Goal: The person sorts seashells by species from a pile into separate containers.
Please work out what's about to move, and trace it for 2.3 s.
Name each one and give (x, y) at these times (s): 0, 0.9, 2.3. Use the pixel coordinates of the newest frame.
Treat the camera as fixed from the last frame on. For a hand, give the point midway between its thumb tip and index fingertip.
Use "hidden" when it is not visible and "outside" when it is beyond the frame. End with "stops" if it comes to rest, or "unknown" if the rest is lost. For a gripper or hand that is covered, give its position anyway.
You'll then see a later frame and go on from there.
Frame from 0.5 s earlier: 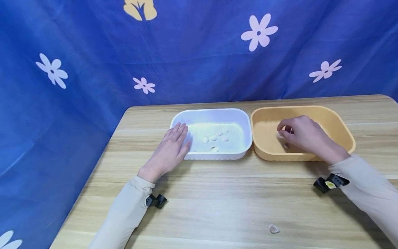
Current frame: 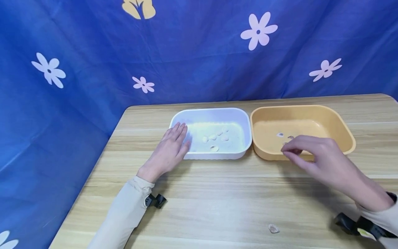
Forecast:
small grayish seashell: (274, 229) (274, 229) (272, 218)
right hand: (272, 154) (258, 223) (258, 222)

